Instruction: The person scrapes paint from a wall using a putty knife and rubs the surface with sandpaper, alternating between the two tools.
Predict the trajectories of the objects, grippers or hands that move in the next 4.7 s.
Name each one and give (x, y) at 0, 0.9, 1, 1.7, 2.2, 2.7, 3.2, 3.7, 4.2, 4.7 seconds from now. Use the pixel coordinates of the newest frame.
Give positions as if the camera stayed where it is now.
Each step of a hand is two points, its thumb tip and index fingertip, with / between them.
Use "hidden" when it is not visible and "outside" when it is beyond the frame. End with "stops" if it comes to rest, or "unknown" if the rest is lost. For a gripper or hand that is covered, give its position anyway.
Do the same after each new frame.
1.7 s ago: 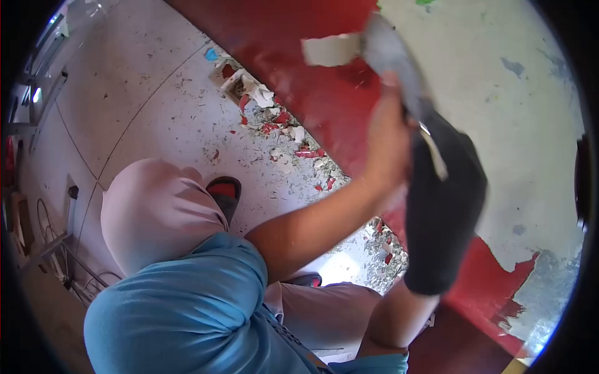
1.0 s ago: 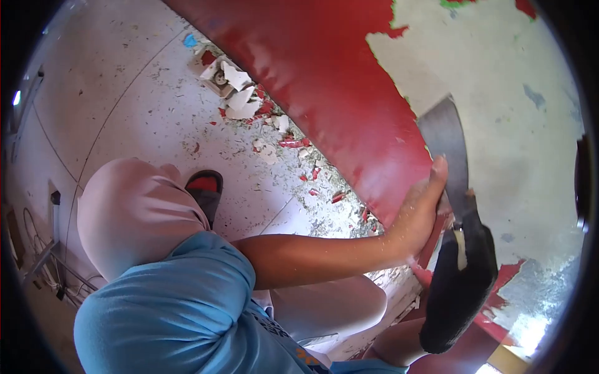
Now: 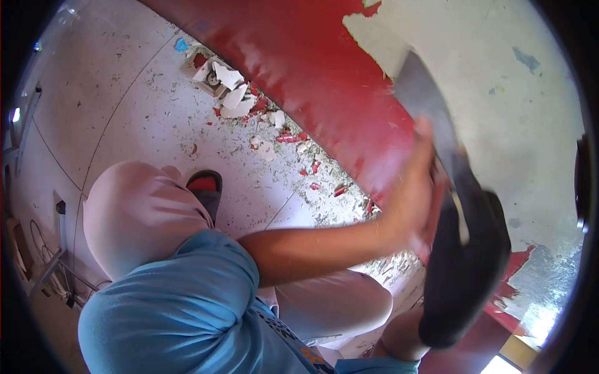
metal putty knife with pale handle: (441, 133) (432, 116) (428, 103) (441, 93) (431, 90) (473, 182) (487, 225) (506, 254) (494, 254) (521, 221)
folded red-brown sandpaper: (433, 213) (425, 194) (423, 183) (427, 184) (432, 177) (437, 170) (449, 201) (522, 235) hidden (574, 222)
left hand: (409, 121)/(447, 169) (413, 101)/(443, 143) (406, 94)/(443, 137) (393, 46)/(438, 107) (388, 47)/(441, 92) (439, 73)/(440, 110) (436, 103)/(464, 123) (518, 235)/(549, 195) unknown
right hand: (455, 198)/(458, 169) (434, 158)/(441, 133) (429, 155)/(428, 121) (443, 170)/(449, 133) (419, 163)/(437, 136) (462, 244)/(485, 206) (466, 272)/(490, 239) (479, 287)/(483, 265) (478, 276)/(509, 254) (508, 214)/(545, 215)

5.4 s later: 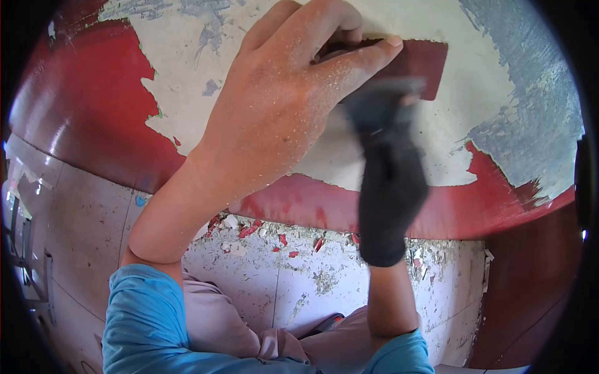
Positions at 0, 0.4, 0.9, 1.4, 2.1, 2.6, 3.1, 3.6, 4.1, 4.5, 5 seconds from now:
metal putty knife with pale handle: (382, 126) (375, 128) (388, 124) (401, 120) (420, 216) (405, 216) (380, 205) (380, 172) (391, 137) (390, 133) (388, 129)
folded red-brown sandpaper: (402, 65) (389, 62) (388, 59) (392, 59) (399, 73) (410, 75) (396, 71) (391, 69) (392, 57) stops
left hand: (330, 67)/(400, 49) (341, 50)/(337, 31) (344, 56)/(326, 27) (346, 56)/(328, 27) (344, 52)/(357, 43) (371, 103)/(376, 74) (372, 166)/(367, 151) (362, 120)/(354, 111) (355, 102)/(362, 78) (323, 57)/(335, 35) (316, 59)/(330, 39)
right hand: (369, 143)/(385, 112) (363, 139)/(375, 110) (376, 135)/(403, 101) (385, 132)/(401, 105) (399, 231)/(391, 189) (404, 215)/(369, 221) (377, 208)/(346, 212) (353, 194)/(405, 148) (366, 148)/(415, 107) (369, 145)/(416, 104) (361, 135)/(415, 102)

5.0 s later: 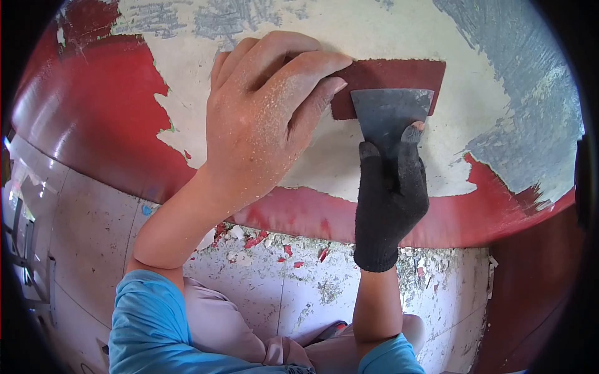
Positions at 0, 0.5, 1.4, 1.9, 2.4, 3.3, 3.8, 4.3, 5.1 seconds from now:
metal putty knife with pale handle: (388, 145) (390, 144) (395, 136) (364, 156) (369, 148) (358, 192) (393, 277) (444, 276) (431, 268)
folded red-brown sandpaper: (388, 79) (387, 78) (386, 77) (386, 86) (387, 83) (391, 93) (396, 94) (484, 195) (448, 205)
left hand: (322, 82)/(335, 64) (324, 81)/(334, 63) (323, 74)/(321, 52) (322, 77)/(320, 54) (325, 75)/(321, 52) (320, 81)/(336, 67) (365, 111)/(363, 66) (479, 209)/(488, 194) (444, 232)/(438, 229)
right hand: (363, 151)/(414, 119) (367, 146)/(418, 112) (375, 147)/(416, 114) (355, 163)/(388, 127) (358, 160)/(394, 122) (354, 209)/(379, 169) (382, 295)/(394, 250) (463, 278)/(425, 270) (452, 266)/(411, 275)

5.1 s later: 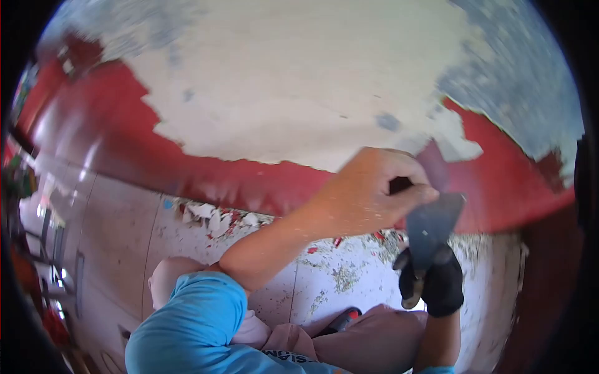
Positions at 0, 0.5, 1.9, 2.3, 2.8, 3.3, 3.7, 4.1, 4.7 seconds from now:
metal putty knife with pale handle: (425, 247) (418, 243) (422, 206) (420, 207) (417, 205) (419, 201) (437, 196) (436, 192) (415, 198)
folded red-brown sandpaper: (431, 165) (419, 164) (414, 126) (410, 129) (405, 128) (410, 130) (404, 145) (408, 159) (394, 127)
left hand: (429, 198)/(423, 196) (418, 204)/(403, 200) (369, 118)/(402, 194) (371, 114)/(402, 184) (374, 123)/(404, 177) (378, 141)/(413, 173) (419, 179)/(426, 171) (417, 180)/(392, 133) (396, 159)/(367, 113)
right hand: (448, 246)/(403, 256) (436, 243)/(413, 261) (423, 246)/(413, 244) (421, 243)/(410, 239) (419, 239)/(408, 238) (420, 240)/(408, 240) (437, 236)/(416, 220) (439, 231)/(415, 211) (419, 236)/(402, 225)

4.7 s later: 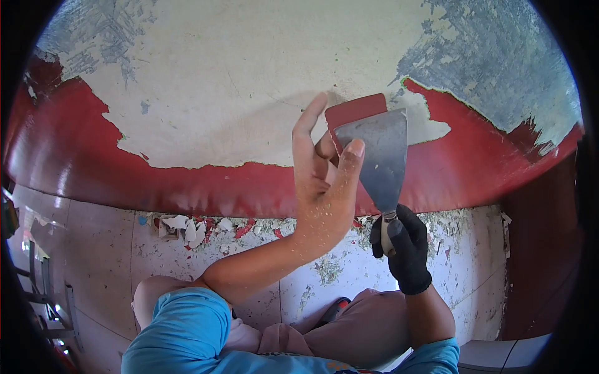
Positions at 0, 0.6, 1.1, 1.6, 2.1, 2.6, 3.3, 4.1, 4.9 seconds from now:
metal putty knife with pale handle: (385, 182) (385, 186) (388, 182) (362, 167) (227, 143) (187, 132) (163, 160) (157, 161) (156, 163)
folded red-brown sandpaper: (354, 114) (355, 115) (319, 94) (249, 144) (213, 179) (188, 157) (177, 181) (160, 192) (162, 191)
left hand: (358, 146)/(325, 103) (348, 119)/(346, 86) (315, 93)/(307, 64) (208, 88)/(231, 102) (180, 137)/(212, 124) (154, 138)/(180, 121) (136, 151)/(165, 149) (130, 155)/(156, 155) (133, 150)/(158, 154)
right hand: (394, 220)/(375, 211) (392, 225)/(378, 217) (392, 221)/(376, 212) (356, 226)/(354, 195) (256, 218)/(276, 172) (230, 192)/(233, 169) (187, 203)/(182, 177) (183, 226)/(189, 207) (168, 206)/(175, 184)

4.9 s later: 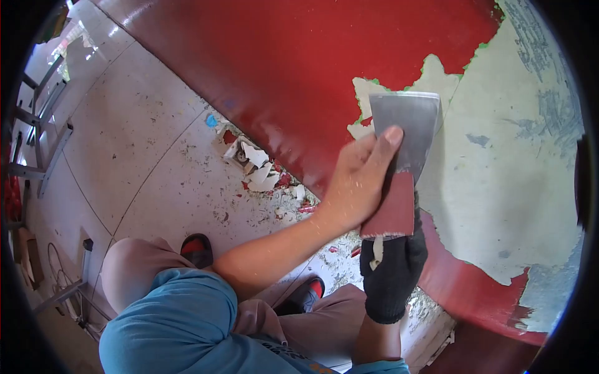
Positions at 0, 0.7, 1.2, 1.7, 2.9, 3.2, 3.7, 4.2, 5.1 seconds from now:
metal putty knife with pale handle: (403, 165) (407, 172) (412, 161) (410, 161) (428, 177) (445, 168) (447, 173) (454, 150) (474, 142)
folded red-brown sandpaper: (393, 207) (398, 214) (404, 207) (401, 209) (411, 223) (422, 216) (426, 225) (436, 207) (449, 202)
left hand: (395, 122)/(406, 153) (401, 138)/(414, 175) (401, 124)/(412, 149) (399, 130)/(414, 164) (422, 138)/(430, 162) (444, 128)/(442, 155) (452, 130)/(451, 161) (455, 113)/(459, 142) (469, 106)/(466, 138)
right hand: (385, 226)/(392, 197) (384, 240)/(405, 208) (393, 233)/(401, 201) (394, 230)/(405, 192) (400, 244)/(419, 199) (410, 240)/(443, 194) (406, 243)/(415, 209) (414, 235)/(412, 202) (449, 225)/(468, 171)

